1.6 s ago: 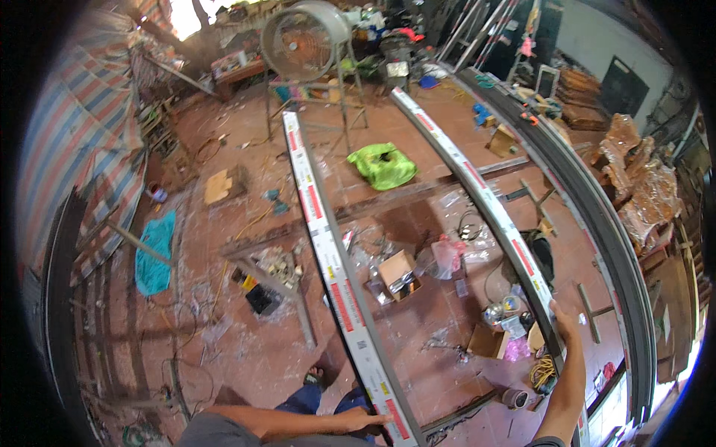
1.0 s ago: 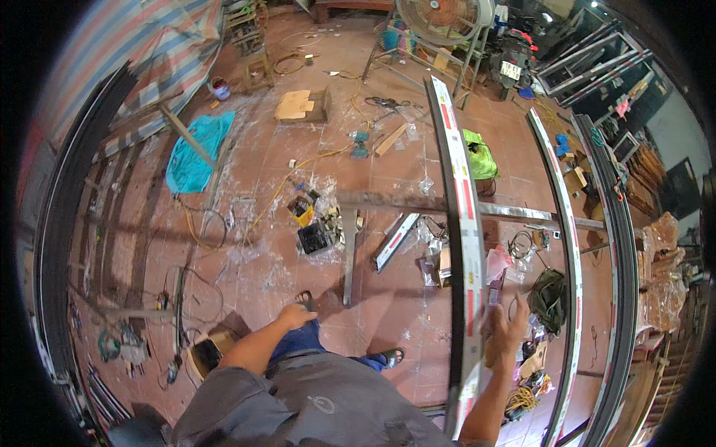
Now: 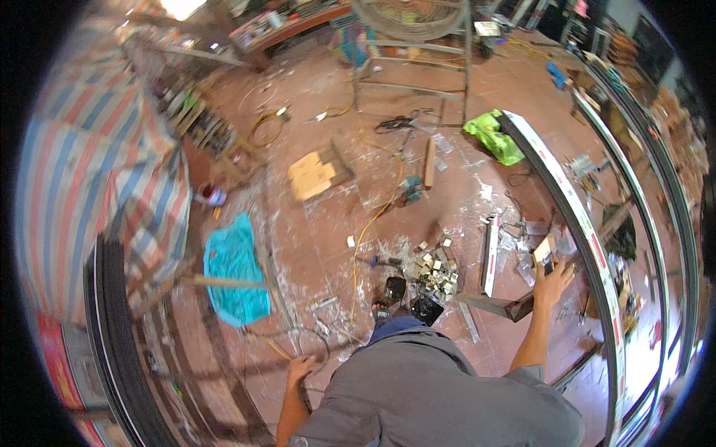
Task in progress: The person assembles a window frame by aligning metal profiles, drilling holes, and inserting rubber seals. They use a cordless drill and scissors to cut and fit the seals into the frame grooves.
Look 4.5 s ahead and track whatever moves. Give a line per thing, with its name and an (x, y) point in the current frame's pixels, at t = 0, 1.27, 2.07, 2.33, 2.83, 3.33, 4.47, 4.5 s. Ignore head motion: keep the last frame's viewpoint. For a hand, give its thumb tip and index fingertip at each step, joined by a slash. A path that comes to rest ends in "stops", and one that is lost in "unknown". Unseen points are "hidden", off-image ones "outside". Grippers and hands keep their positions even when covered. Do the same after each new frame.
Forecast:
long aluminium profile with white label film: (599, 279) (594, 249) (588, 278) (589, 276) (569, 302) (609, 270) hidden hidden
left hand: (312, 355)/(312, 358) (486, 127)/(488, 124) (479, 127)/(476, 124) (501, 136)/(501, 134) (510, 128)/(516, 128) (556, 109)/(560, 110) (568, 93)/(570, 101) (568, 93)/(570, 101)
right hand: (541, 265)/(564, 258) (541, 293)/(551, 308) (561, 225)/(560, 257) (581, 242)/(576, 272) (581, 245)/(567, 273) (549, 168)/(561, 197) (490, 224)/(479, 225) (490, 226)/(478, 227)

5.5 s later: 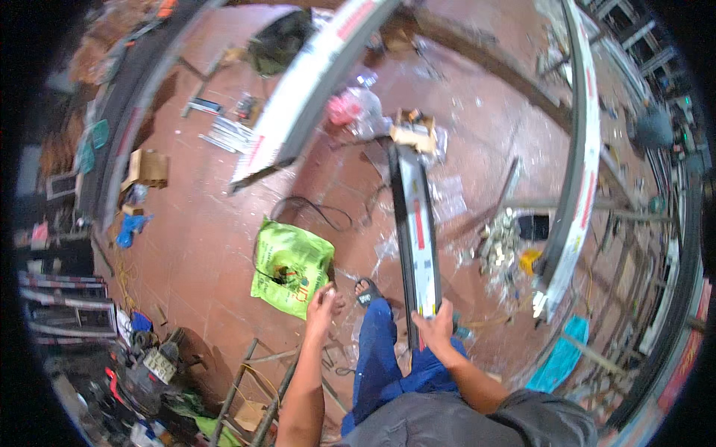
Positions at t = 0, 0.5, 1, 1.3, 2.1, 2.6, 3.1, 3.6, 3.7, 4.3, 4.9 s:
short mitred aluminium profile: (416, 229) (353, 303) (349, 294) (442, 169) (432, 121) hidden hidden hidden hidden (452, 143) (452, 143)
black rubber seal strip: hidden hidden hidden hidden hidden (284, 207) (294, 203) (292, 200) (294, 199) (375, 299) (389, 244)
left hand: (331, 291)/(329, 284) (211, 261)/(238, 233) (180, 259)/(200, 218) (316, 124)/(342, 126) (308, 318)/(314, 323) (265, 266)/(267, 272) (278, 267)/(279, 266) (275, 259)/(274, 263) (283, 255)/(282, 256) (259, 359)/(264, 358) (304, 297)/(309, 290)
right hand: (416, 314)/(440, 299) (454, 375)/(465, 333) (463, 369)/(490, 324) (551, 269)/(585, 219) (506, 248)/(500, 204) (473, 281)/(475, 272) (406, 279)/(411, 273) (425, 281)/(431, 281) (418, 281)/(423, 281) (446, 192)/(452, 206) (418, 205)/(412, 219)

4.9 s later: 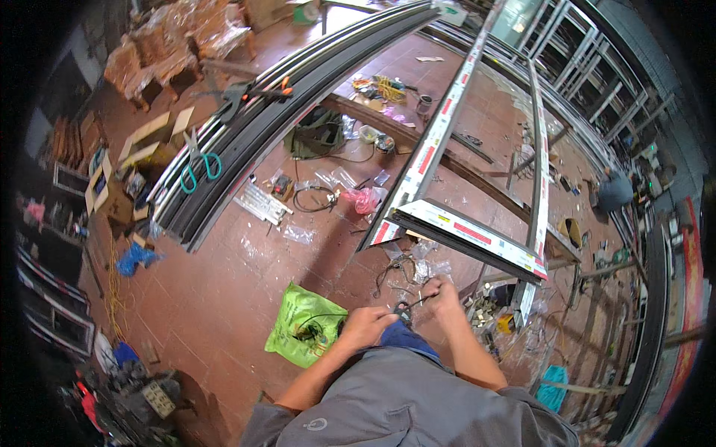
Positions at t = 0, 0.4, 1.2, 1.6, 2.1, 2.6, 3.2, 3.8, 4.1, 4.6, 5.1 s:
black rubber seal strip: (412, 304) (365, 306) (406, 281) (346, 278) (248, 286) (257, 298) (331, 214) (413, 221) (416, 226) (409, 234) (382, 234)
teal-handled scissors: (199, 165) (199, 165) (199, 165) (199, 165) (199, 165) (201, 160) (384, 225) (464, 251) (466, 256) (457, 264) (439, 254)
left hand: (393, 317)/(388, 317) (262, 323)/(259, 319) (395, 290)/(396, 294) (323, 256)/(327, 259) (249, 296)/(256, 297) (258, 308)/(263, 308) (327, 215)/(330, 218) (415, 220)/(412, 223) (420, 226)/(416, 230) (413, 234)/(410, 238) (378, 235)/(378, 237)
right hand: (441, 273)/(439, 281) (463, 267)/(457, 273) (421, 255)/(411, 263) (463, 225)/(458, 221) (252, 199)/(247, 180) (202, 169)/(210, 147) (402, 230)/(377, 242) (477, 261)/(442, 258) (480, 268)/(445, 263) (469, 276)/(441, 275) (433, 265)/(427, 265)

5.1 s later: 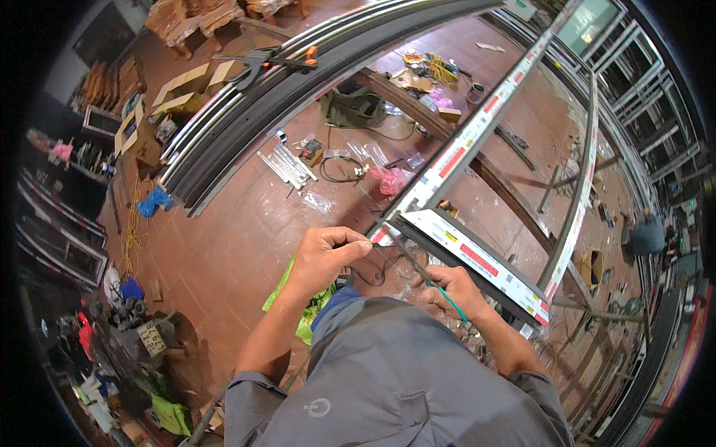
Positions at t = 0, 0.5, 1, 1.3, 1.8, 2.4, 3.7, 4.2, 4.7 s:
short mitred aluminium profile: (477, 264) (477, 264) (477, 264) (477, 264) (463, 264) (463, 266) (459, 261) (462, 257) (461, 255)
black rubber seal strip: (371, 246) (305, 269) (308, 258) (343, 240) (376, 226) (371, 228) (358, 227) stops
teal-handled scissors: (431, 280) (241, 123) (220, 128) stops
left hand: (366, 246)/(367, 247) (291, 268)/(296, 271) (281, 267)/(284, 269) (337, 234)/(339, 233) (372, 224)/(374, 223) (365, 223)/(366, 223) (355, 225)/(356, 227) (351, 227)/(352, 227) (354, 225)/(347, 226)
right hand: (417, 295)/(416, 286) (233, 138)/(245, 115) (234, 133)/(235, 111) (436, 208)/(446, 181) (474, 288)/(497, 254) (473, 289)/(494, 254) (480, 284)/(492, 249) (482, 278)/(492, 241) (478, 279)/(491, 236)

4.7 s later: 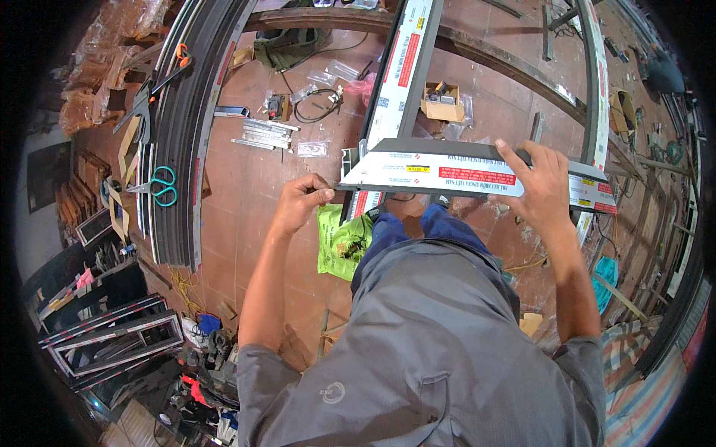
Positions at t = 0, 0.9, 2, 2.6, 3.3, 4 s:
short mitred aluminium profile: (472, 174) (473, 154) (473, 156) (207, 229) (201, 337) (173, 318)
black rubber seal strip: (339, 190) (357, 187) (418, 235) (331, 284) (302, 339) (301, 324)
left hand: (333, 192)/(326, 195) (335, 194)/(333, 196) (390, 225)/(345, 152) (234, 265)/(241, 244) (231, 344)/(228, 330) (210, 318)/(203, 302)
right hand: (504, 196)/(502, 142) (494, 175)/(490, 123) (502, 160)/(469, 105) (341, 289)/(325, 273) (302, 339)/(307, 329) (287, 316)/(294, 310)

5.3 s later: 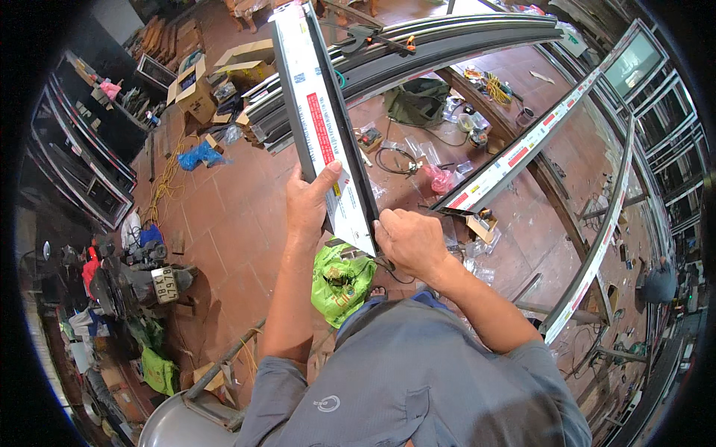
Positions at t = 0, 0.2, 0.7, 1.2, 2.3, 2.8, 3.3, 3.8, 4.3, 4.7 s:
short mitred aluminium profile: (319, 123) (345, 118) (410, 111) (468, 159) (529, 216) (549, 231) (557, 241) (549, 233) (535, 231) (532, 228)
black rubber seal strip: (378, 240) (384, 240) (415, 224) (479, 180) (528, 230) (543, 246) (540, 254) (542, 244) (524, 240) (520, 236)
left hand: (337, 163)/(331, 158) (357, 160)/(347, 147) (413, 158)/(398, 134) (437, 233)/(430, 183) (480, 253)/(479, 216) (517, 245)/(510, 216) (537, 243)/(526, 221) (537, 205)/(519, 202) (523, 203)/(507, 195) (442, 182)/(439, 177)
right hand: (377, 225)/(391, 228) (385, 229)/(397, 232) (424, 197)/(433, 202) (537, 120)/(537, 125) (610, 210)/(608, 210) (611, 246)/(609, 245) (607, 263)/(604, 261) (591, 279)/(586, 280) (567, 278)/(583, 272) (570, 278)/(586, 273)

